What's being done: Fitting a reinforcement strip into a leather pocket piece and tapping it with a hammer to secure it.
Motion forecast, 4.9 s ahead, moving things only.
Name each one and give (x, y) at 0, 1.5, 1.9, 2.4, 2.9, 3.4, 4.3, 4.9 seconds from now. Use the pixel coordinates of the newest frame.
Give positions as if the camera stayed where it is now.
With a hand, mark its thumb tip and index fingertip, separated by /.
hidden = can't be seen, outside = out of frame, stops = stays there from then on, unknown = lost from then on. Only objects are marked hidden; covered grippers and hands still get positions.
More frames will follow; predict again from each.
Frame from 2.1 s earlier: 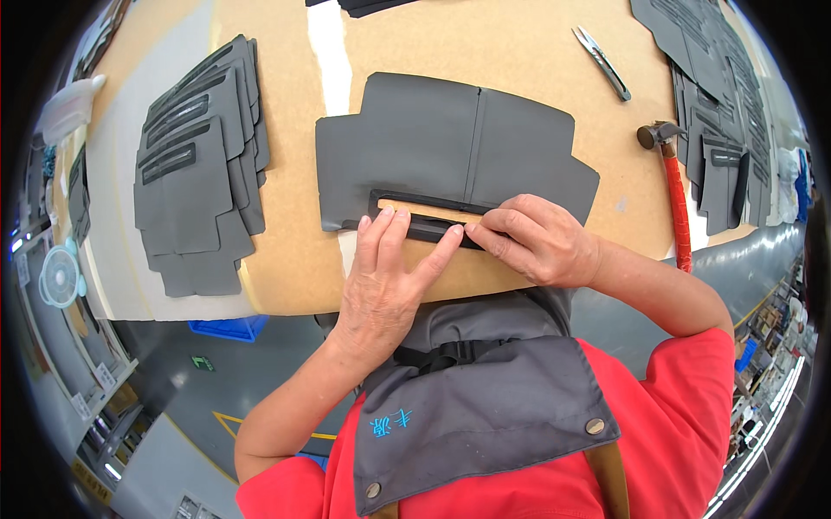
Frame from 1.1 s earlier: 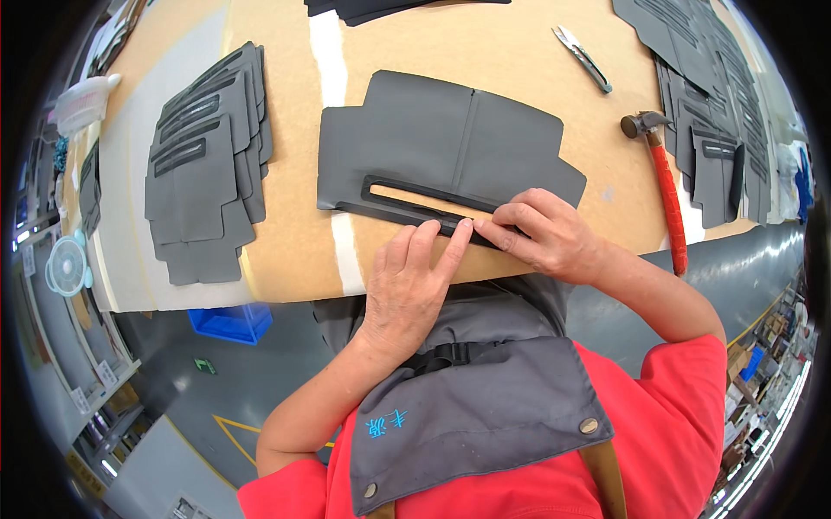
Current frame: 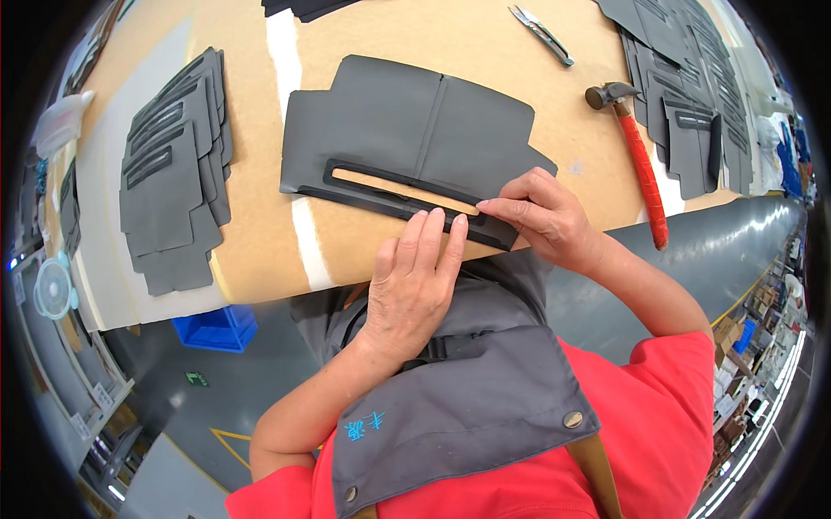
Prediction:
gray leather pocket piece with black reverse: (418, 144) (431, 145) (419, 136) (414, 123) (410, 122) (400, 125) outside outside
gray leather pocket piece with black reverse: (158, 189) (158, 189) (158, 189) (158, 189) (158, 189) (158, 189) (158, 189) (174, 197)
red-handled hammer: (638, 153) (638, 153) (636, 133) (519, 157) (496, 161) (561, 128) (627, 140) (627, 140)
left hand: (437, 259)/(457, 217) (362, 246)/(402, 201) (370, 249)/(405, 193) (396, 236)/(398, 193) (405, 235)/(399, 193) (389, 246)/(367, 202) outside (120, 207)/(121, 196)
right hand: (510, 234)/(485, 211) (464, 221)/(421, 193) (636, 133)/(651, 126) (505, 189)/(491, 141) (494, 196)/(468, 149) (555, 155)/(554, 108) outside (203, 132)/(212, 112)

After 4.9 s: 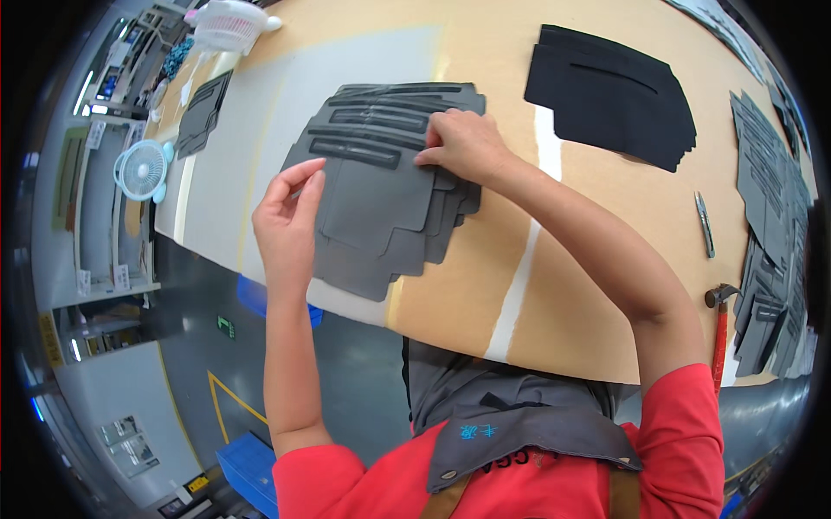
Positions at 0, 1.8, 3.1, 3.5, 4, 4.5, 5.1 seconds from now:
gray leather pocket piece with black reverse: (360, 192) (585, 300) (575, 305) (576, 308) (576, 312) (579, 316) (580, 322)
left hand: (318, 173)/(320, 161) (543, 274)/(551, 230) (554, 260)/(553, 216) (555, 257)/(561, 223) (570, 268)/(577, 235) (581, 279)/(592, 248) (587, 295)/(598, 258)
right hand: (421, 153)/(436, 139) (577, 232)/(572, 221) (586, 246)/(570, 225) (596, 257)/(578, 235) (604, 269)/(598, 249) (614, 286)/(604, 263) (620, 290)/(614, 268)

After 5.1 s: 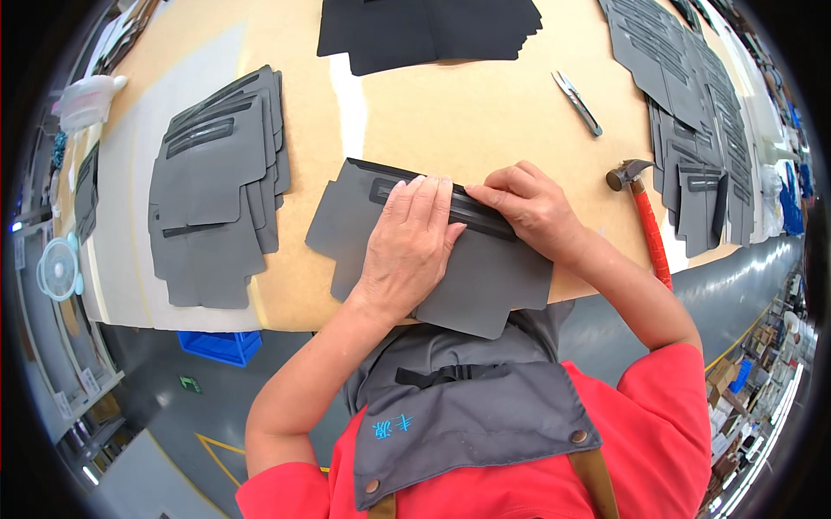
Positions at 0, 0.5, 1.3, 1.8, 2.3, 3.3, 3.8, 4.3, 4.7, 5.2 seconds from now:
gray leather pocket piece with black reverse: (451, 257) (433, 251) (426, 253) (438, 264) (464, 217) (455, 197) (459, 198) (449, 211) stops
metal thread snips: (578, 104) (578, 104) (578, 104) (566, 88) (467, 165) (461, 211) (454, 217) (486, 160) (486, 177) (474, 185)
left hand: (457, 225)/(451, 181) (468, 233)/(465, 190) (501, 253)/(501, 208) (419, 191)/(414, 167) (416, 203)/(416, 189) (400, 201)/(405, 207) (408, 204)/(415, 211) (391, 206)/(400, 209) (377, 187)/(392, 189) (395, 148)/(398, 163)
right hand: (497, 207)/(477, 185) (514, 219)/(488, 196) (536, 231)/(520, 210) (558, 96)/(573, 75) (466, 164)/(467, 163) (469, 231)/(459, 192) (471, 234)/(464, 204) (452, 148)/(459, 172) (449, 175)/(472, 195) (445, 192)/(457, 197)

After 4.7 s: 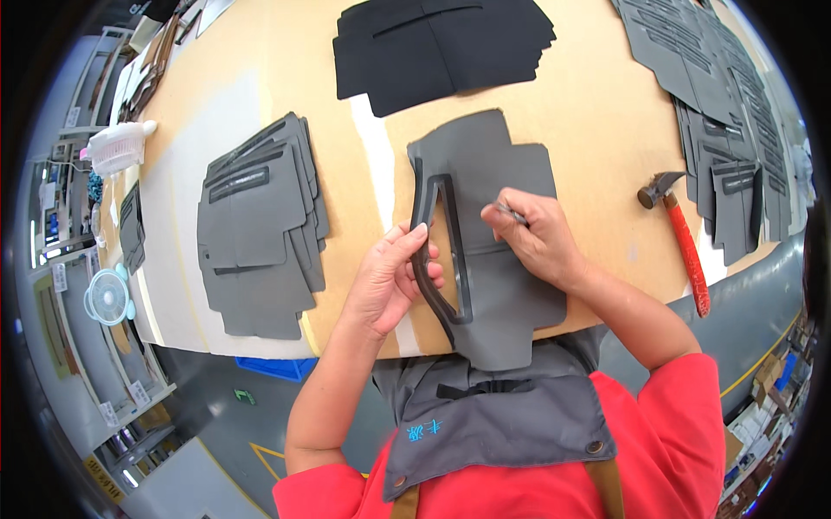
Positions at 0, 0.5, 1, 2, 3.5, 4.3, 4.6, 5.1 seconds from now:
gray leather pocket piece with black reverse: (486, 243) (485, 243) (484, 244) (484, 234) (479, 293) (482, 282) stops
metal thread snips: (512, 214) (502, 221) (500, 222) (611, 111) (599, 127) (560, 116) (468, 241) (456, 250)
left hand: (411, 226)/(426, 224) (424, 187)/(430, 200) (436, 185)/(429, 200) (467, 178)/(457, 166) (434, 278)/(435, 255) (425, 259)/(424, 246) (426, 257)/(429, 246) (433, 261)/(435, 250)
right hand: (477, 211)/(503, 226) (477, 226)/(489, 228) (474, 230)/(495, 231) (597, 112)/(597, 120) (447, 241)/(451, 234) (576, 137)/(571, 135) (498, 239)/(484, 223) (487, 247)/(480, 233)

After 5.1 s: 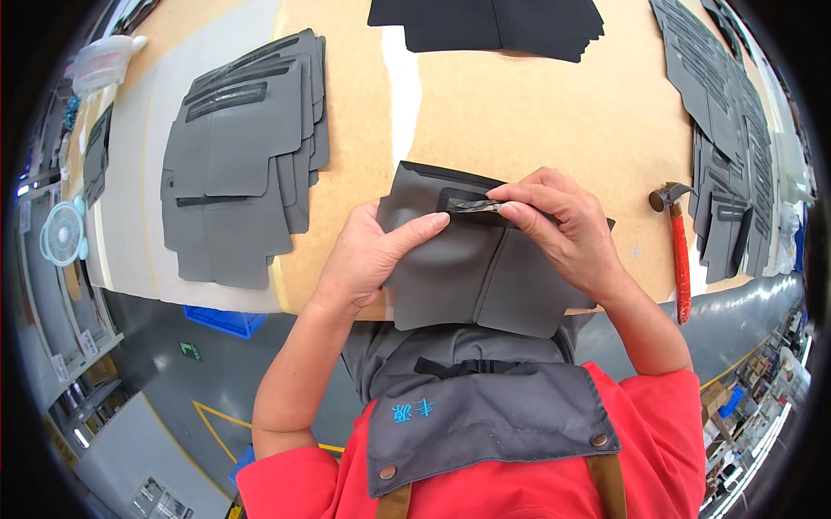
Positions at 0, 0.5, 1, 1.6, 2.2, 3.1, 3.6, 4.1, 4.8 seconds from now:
gray leather pocket piece with black reverse: (493, 254) (495, 256) (495, 258) (505, 258) (509, 262) (502, 261) (498, 261) (489, 265) (488, 267)
metal thread snips: (484, 206) (485, 207) (487, 208) (508, 246) (502, 242) (500, 246) (602, 148) (605, 131) (605, 131)
left hand: (444, 216)/(442, 206) (450, 220)/(445, 207) (450, 221)/(445, 210) (448, 226)/(454, 218) (459, 242)/(455, 221) unknown
right hand: (506, 211)/(499, 196) (505, 209)/(499, 198) (509, 210)/(502, 199) (527, 254)/(503, 240) (522, 250)/(504, 241) (516, 253)/(499, 247) (601, 150)/(609, 123) (458, 213)/(458, 199) (456, 215)/(451, 214)

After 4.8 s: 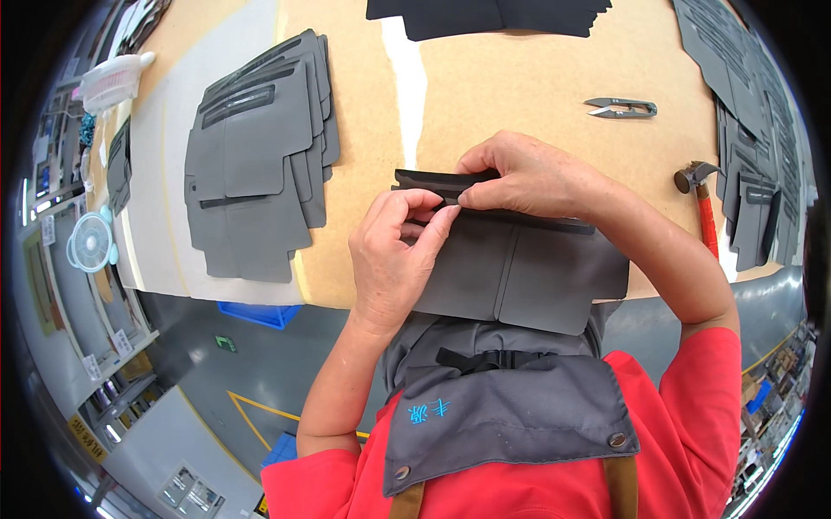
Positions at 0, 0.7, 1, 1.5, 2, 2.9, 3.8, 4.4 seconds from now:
gray leather pocket piece with black reverse: (506, 254) (508, 255) (506, 256) (505, 257) (508, 257) (506, 238) stops
left hand: (450, 210)/(435, 202) (432, 200)/(426, 200) (428, 198)/(423, 201) (428, 200)/(419, 198) (435, 194)/(420, 182) (544, 198)/(534, 182) (552, 206)/(546, 204) (554, 207)/(549, 205)
right hand: (471, 202)/(468, 201) (484, 219)/(471, 197) (485, 218)/(475, 198) (483, 218)/(473, 200) (486, 216)/(476, 198) (570, 212)/(574, 198) (564, 209)/(575, 199) (574, 203)/(582, 199)

